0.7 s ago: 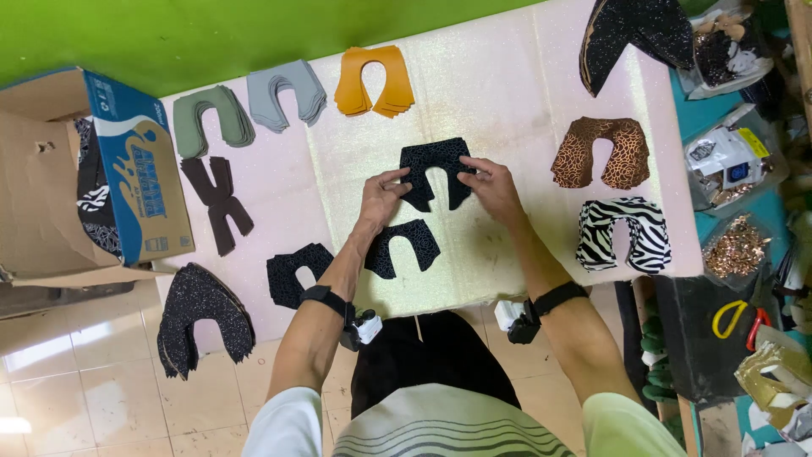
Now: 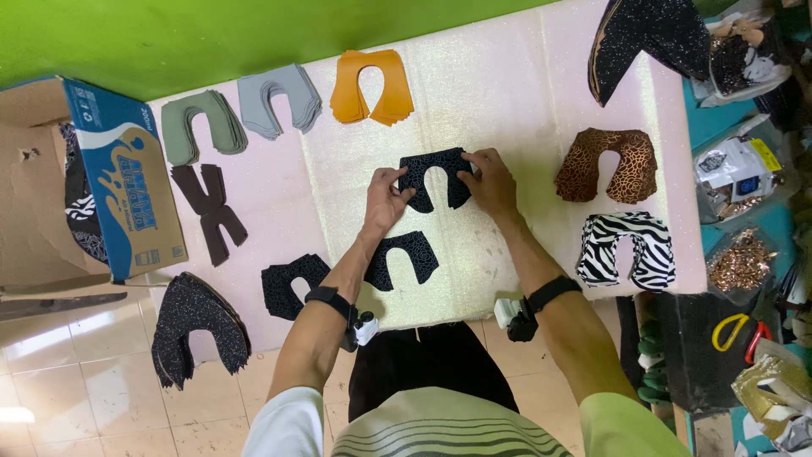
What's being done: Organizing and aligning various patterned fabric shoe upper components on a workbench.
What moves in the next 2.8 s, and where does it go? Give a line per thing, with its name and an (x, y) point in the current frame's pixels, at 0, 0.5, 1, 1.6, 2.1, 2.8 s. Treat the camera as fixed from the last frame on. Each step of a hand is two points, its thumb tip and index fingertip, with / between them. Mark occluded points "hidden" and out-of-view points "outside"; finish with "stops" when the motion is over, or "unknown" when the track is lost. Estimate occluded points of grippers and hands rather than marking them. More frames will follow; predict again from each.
black patterned U-shaped fabric piece: (400, 242) (400, 242) (398, 245) (422, 207) (433, 165) (434, 153)
left hand: (413, 193)/(406, 167) (388, 230)/(393, 215) (387, 255)/(387, 242) (399, 218)/(400, 210) (406, 191)/(406, 172) (397, 188)/(397, 170)
right hand: (459, 175)/(462, 156) (414, 235)/(415, 226) (411, 251)/(417, 243) (448, 216)/(442, 203) (457, 181)/(459, 161) (441, 188)/(446, 184)

